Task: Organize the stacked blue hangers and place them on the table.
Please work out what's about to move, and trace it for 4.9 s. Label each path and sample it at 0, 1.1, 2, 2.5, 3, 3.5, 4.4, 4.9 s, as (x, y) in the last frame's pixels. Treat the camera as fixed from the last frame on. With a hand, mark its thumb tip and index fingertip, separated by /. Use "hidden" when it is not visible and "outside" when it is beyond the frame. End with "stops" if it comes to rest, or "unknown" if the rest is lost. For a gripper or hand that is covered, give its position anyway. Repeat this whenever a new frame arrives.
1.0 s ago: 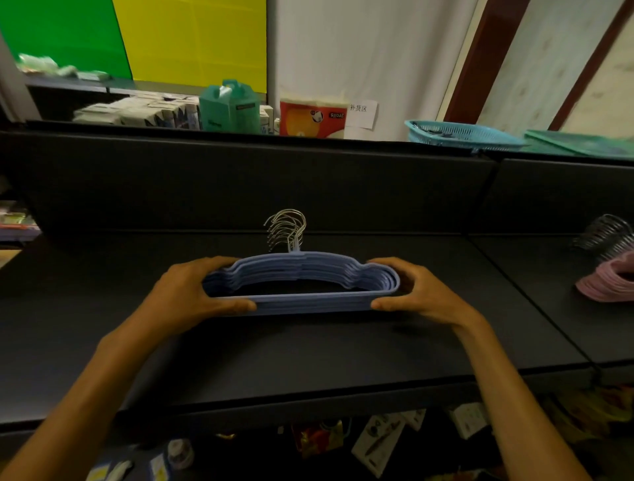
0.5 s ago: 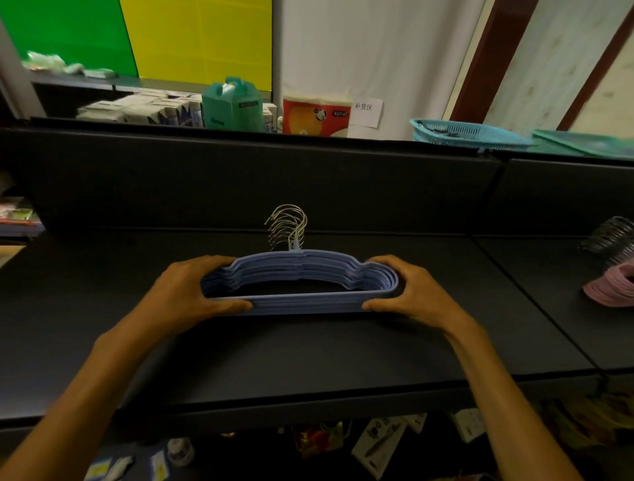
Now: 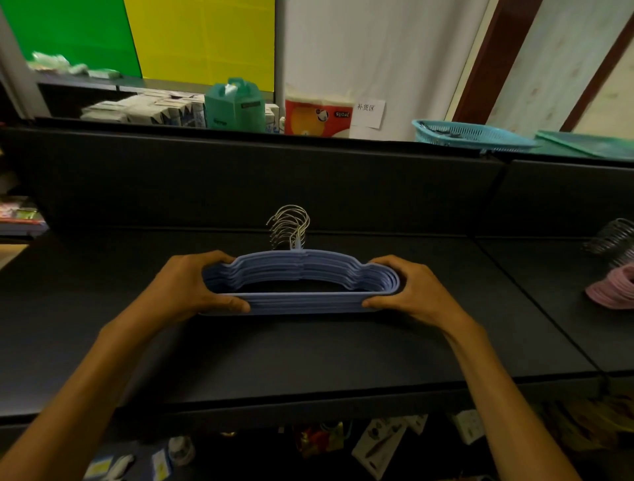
stack of blue hangers: (301, 281) (296, 281) (310, 284) (431, 319) outside outside outside outside
left hand: (244, 306)/(235, 260) (228, 316)/(222, 244) (235, 316)/(238, 264) (340, 337)/(354, 280) outside outside outside outside
right hand: (364, 305)/(365, 263) (365, 317)/(367, 256) (386, 322)/(392, 270) (521, 386)/(533, 328) outside outside outside outside

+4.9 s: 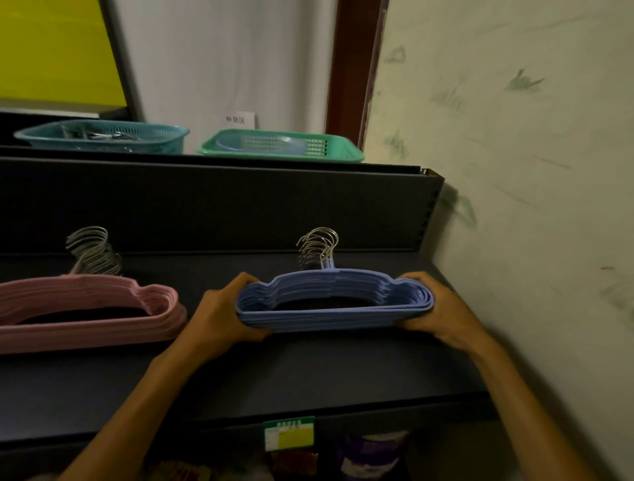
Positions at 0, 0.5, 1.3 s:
left hand: (268, 335)/(265, 288) (270, 329)/(267, 281) (281, 314)/(272, 273)
right hand: (397, 328)/(396, 282) (395, 324)/(392, 278) (384, 310)/(382, 271)

